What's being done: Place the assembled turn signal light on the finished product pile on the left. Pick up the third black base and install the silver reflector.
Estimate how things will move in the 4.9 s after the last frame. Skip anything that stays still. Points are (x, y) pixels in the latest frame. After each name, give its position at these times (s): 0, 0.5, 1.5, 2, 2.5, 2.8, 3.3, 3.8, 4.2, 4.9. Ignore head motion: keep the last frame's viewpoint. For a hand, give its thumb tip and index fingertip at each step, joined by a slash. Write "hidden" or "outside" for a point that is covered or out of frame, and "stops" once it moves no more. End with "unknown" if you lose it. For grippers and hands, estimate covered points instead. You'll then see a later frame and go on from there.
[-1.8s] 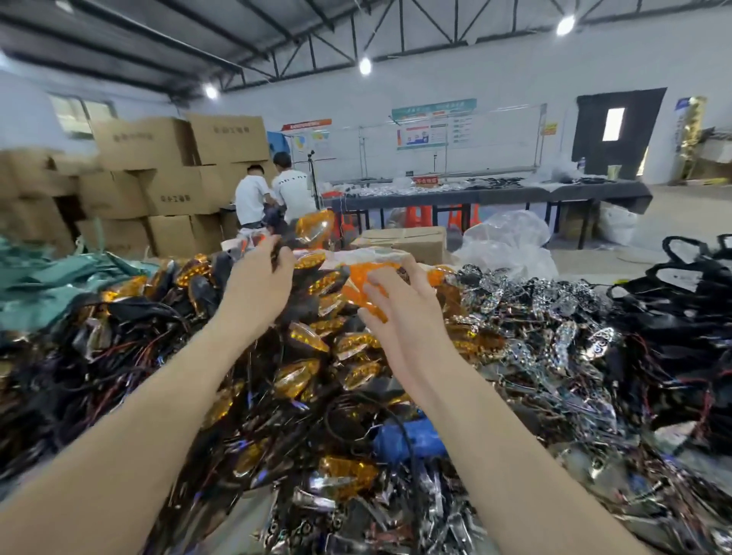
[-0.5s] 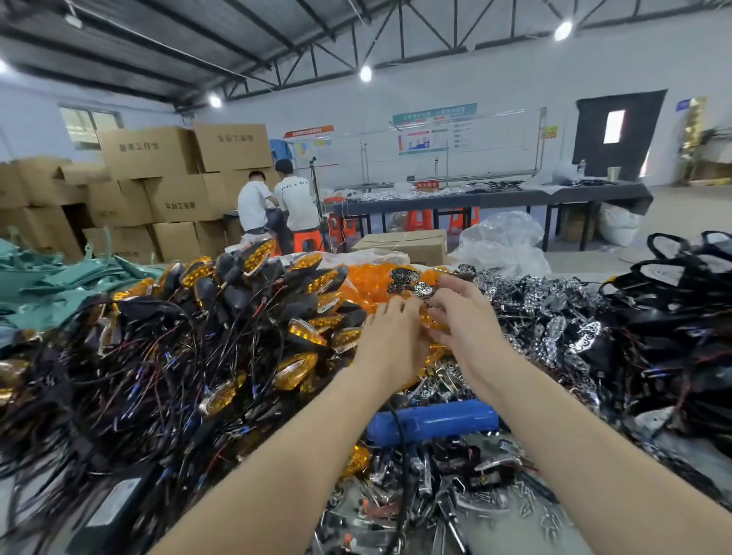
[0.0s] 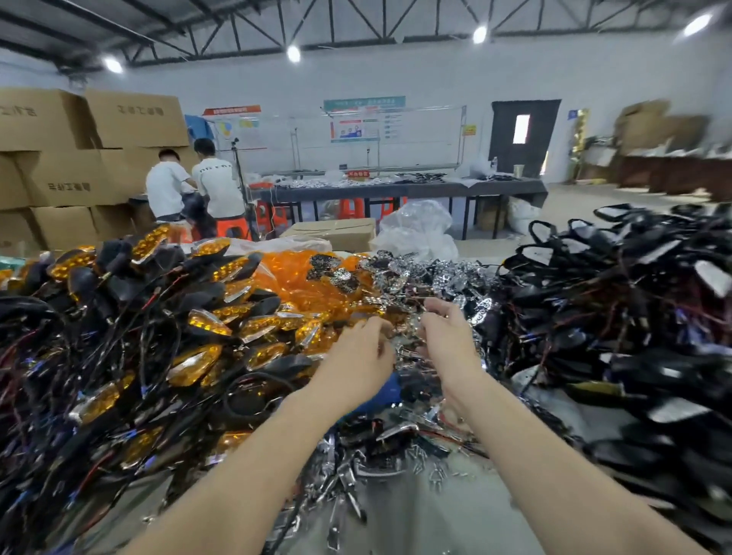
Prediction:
black lamp base with white LED board and wires: hidden (505, 324) (554, 283) (491, 350) (507, 369) (500, 368) (537, 359) (490, 367) (492, 362) (497, 370)
left hand: (390, 340)/(393, 323) (505, 342)/(507, 335) (527, 227)/(521, 233) (381, 375)/(379, 374) (425, 409)/(414, 416) (459, 411)/(456, 401) (425, 433)/(419, 432) (455, 420)/(454, 418) (450, 416)/(442, 419) (447, 426)/(442, 428)
right hand: (425, 321)/(421, 300) (551, 359)/(555, 344) (546, 310)/(524, 305) (488, 339)/(485, 331) (512, 346)/(505, 344) (511, 349)/(496, 342) (550, 344)/(538, 337) (503, 349)/(491, 344) (494, 344)/(489, 338) (494, 357)/(494, 342)

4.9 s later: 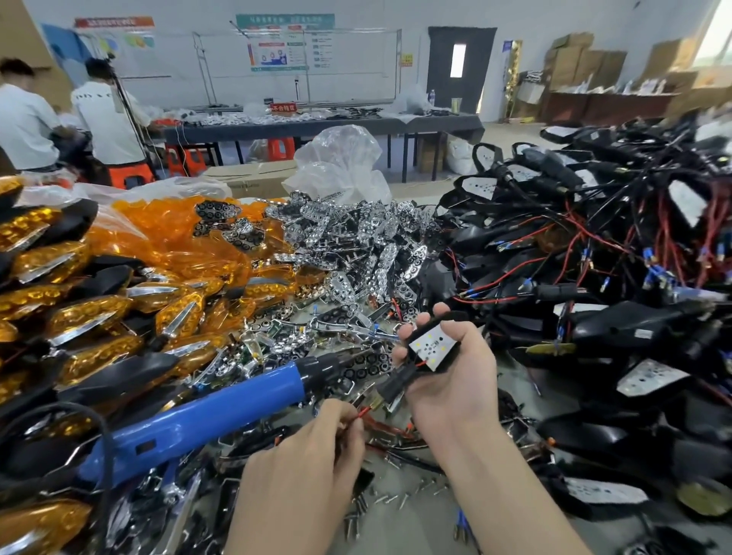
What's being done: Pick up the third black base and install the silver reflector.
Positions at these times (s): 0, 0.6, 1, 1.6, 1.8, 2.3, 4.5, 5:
black lamp base with white LED board and wires: (432, 347) (425, 343) (426, 343) (424, 341) (426, 341) (426, 343) (445, 343) (447, 338)
left hand: (366, 436)/(359, 439) (353, 417)/(351, 426) (352, 417)/(349, 428) (355, 422)/(352, 436) (355, 418)/(352, 435) (356, 423)/(353, 432) outside (416, 435)/(383, 460)
right hand: (429, 328)/(429, 308) (425, 318)/(423, 307) (427, 322)/(421, 307) (424, 310)/(420, 302) (424, 311)/(419, 303) (424, 311)/(421, 306) (447, 314)/(446, 314) (449, 308)/(449, 308)

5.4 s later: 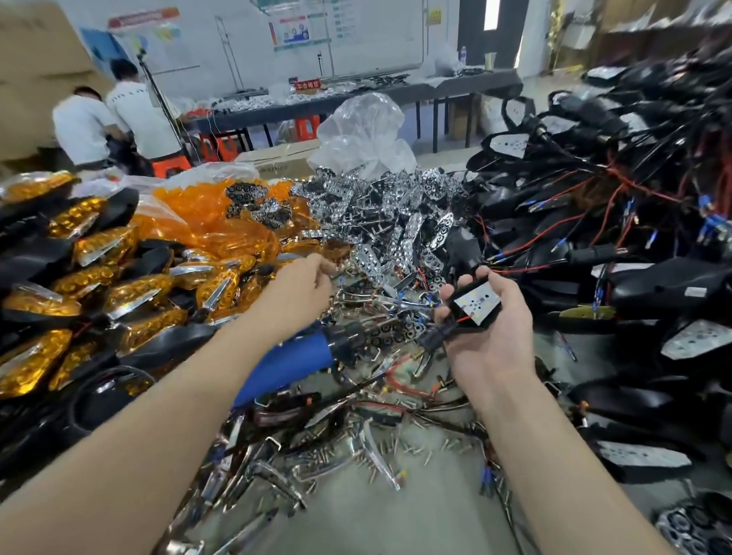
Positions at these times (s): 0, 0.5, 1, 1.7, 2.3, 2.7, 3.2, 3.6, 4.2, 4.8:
black lamp base with white LED board and wires: (475, 304) (468, 306) (470, 306) (470, 307) (432, 306) (417, 317) (457, 295) (464, 295) (458, 298) (445, 294)
silver reflector: hidden hidden hidden (361, 229) (353, 301) (382, 313) (330, 331) (401, 382) hidden hidden
left hand: (326, 272)/(334, 269) (305, 267)/(296, 242) (354, 264)/(367, 237) (356, 229)/(358, 228) (358, 319)/(357, 310) (378, 330)/(390, 319) (322, 315)/(341, 321) (403, 351)/(403, 354) (419, 349)/(403, 362) (402, 341)/(390, 344)
right hand: (477, 274)/(474, 271) (470, 275)/(466, 273) (471, 277)/(468, 275) (469, 275)/(467, 273) (431, 270)/(421, 267) (414, 283)/(403, 277) (458, 262)/(449, 258) (465, 263)/(459, 259) (460, 268)/(455, 267) (455, 264)/(423, 273)

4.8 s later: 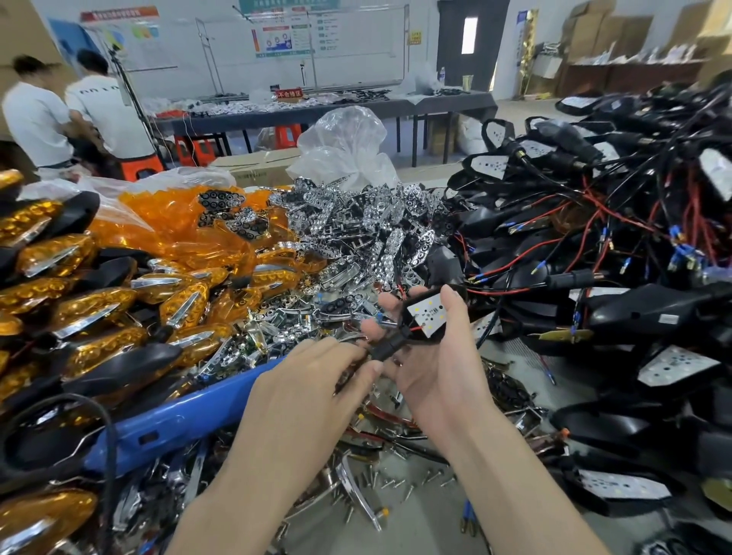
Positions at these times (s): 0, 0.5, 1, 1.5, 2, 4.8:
black lamp base with white LED board and wires: (427, 316) (419, 313) (434, 316) (403, 325) (391, 328) hidden
silver reflector: hidden hidden (338, 358) (321, 303) (358, 326) (377, 326)
left hand: (382, 365)/(369, 366) (374, 365)/(346, 370) (326, 331)/(328, 330) (318, 337)/(317, 308) (351, 346)/(351, 313) (352, 333)/(371, 302)
right hand: (437, 284)/(404, 293) (427, 284)/(389, 306) (446, 292)/(404, 313) (411, 288)/(386, 302) (402, 286)/(383, 288) unknown

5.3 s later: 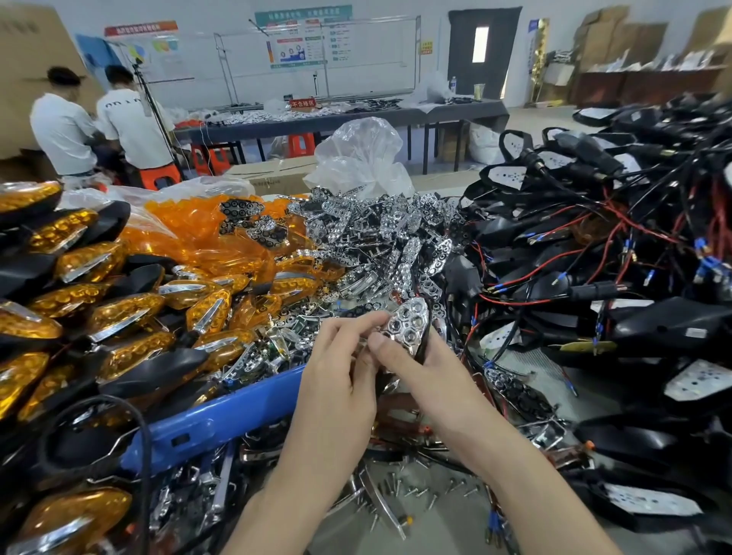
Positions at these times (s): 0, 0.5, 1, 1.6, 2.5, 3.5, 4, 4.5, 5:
black lamp base with white LED board and wires: (414, 341) (432, 325) (456, 316) (467, 312) (442, 321) (414, 336) (415, 336) (416, 356) (442, 348)
silver reflector: (405, 328) (438, 313) (470, 304) (481, 298) (451, 310) (417, 329) (417, 329) (416, 352) (448, 341)
left hand: (370, 347)/(393, 316) (388, 346)/(397, 312) (412, 373)/(408, 362) (391, 384)/(394, 381) (397, 371)/(399, 352) (395, 344)/(408, 319) (394, 341)/(408, 319) (405, 344)/(426, 357) (407, 365)/(422, 357)

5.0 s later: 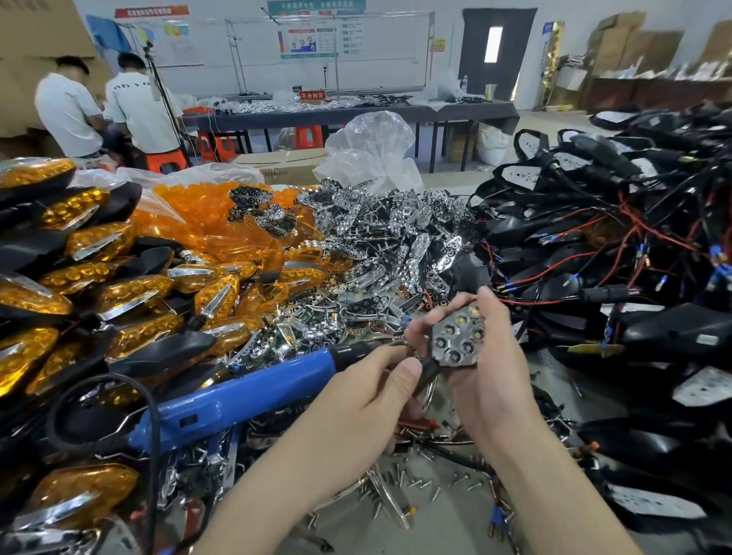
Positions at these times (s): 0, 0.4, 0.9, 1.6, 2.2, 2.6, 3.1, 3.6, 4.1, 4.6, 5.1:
black lamp base with white LED board and wires: (453, 343) (494, 334) (490, 332) (482, 326) (418, 351) (417, 356) (411, 356) (418, 352) (417, 355) (424, 353) (406, 358)
silver reflector: (459, 336) (501, 328) (496, 326) (488, 321) (418, 347) (417, 351) (411, 351) (420, 347) (417, 351) (424, 350) (405, 354)
left hand: (418, 358)/(433, 351) (430, 384)/(444, 405) (430, 391)/(425, 410) (417, 362)/(426, 376) (411, 349)/(422, 357) (405, 340)/(416, 376) (397, 343)/(416, 355) (419, 350)/(428, 321) (417, 358)/(432, 344) (421, 364)/(434, 379) (401, 369)/(414, 335)
right hand: (472, 286)/(449, 308) (519, 281)/(498, 300) (518, 281)/(492, 300) (515, 279)/(485, 294) (431, 292)/(400, 319) (432, 293)/(397, 327) (427, 306)/(394, 327) (439, 299)/(398, 309) (440, 307)/(403, 332) (425, 317)/(407, 324) (407, 326)/(393, 340)

